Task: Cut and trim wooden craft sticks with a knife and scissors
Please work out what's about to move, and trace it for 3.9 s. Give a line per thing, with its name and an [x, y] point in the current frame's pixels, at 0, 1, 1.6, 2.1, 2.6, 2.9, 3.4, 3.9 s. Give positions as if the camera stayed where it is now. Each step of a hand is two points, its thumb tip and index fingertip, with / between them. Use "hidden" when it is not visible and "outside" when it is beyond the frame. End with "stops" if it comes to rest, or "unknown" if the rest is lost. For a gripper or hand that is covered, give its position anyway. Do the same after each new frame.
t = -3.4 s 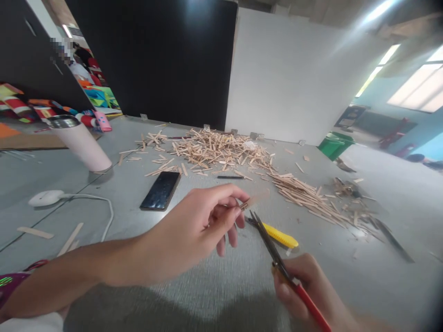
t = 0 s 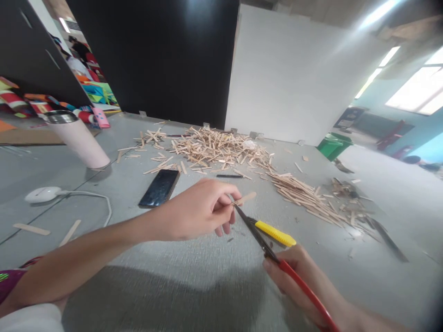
left hand: [239, 213]/[242, 214] [243, 206]/[246, 213] [242, 207]/[246, 216] [242, 210]/[247, 219] [243, 211]/[246, 219] [242, 211]/[246, 217] [237, 216]/[240, 219] [237, 217]/[253, 205]

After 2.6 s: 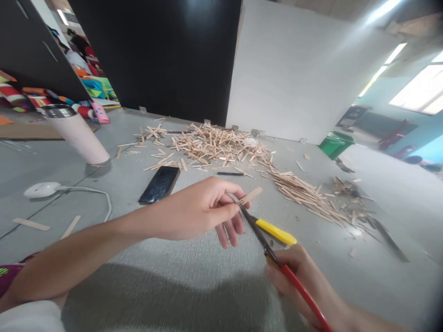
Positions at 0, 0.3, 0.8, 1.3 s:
left hand: [244, 209]/[247, 217] [244, 209]/[247, 216] [238, 214]/[241, 218] [239, 216]/[255, 203]

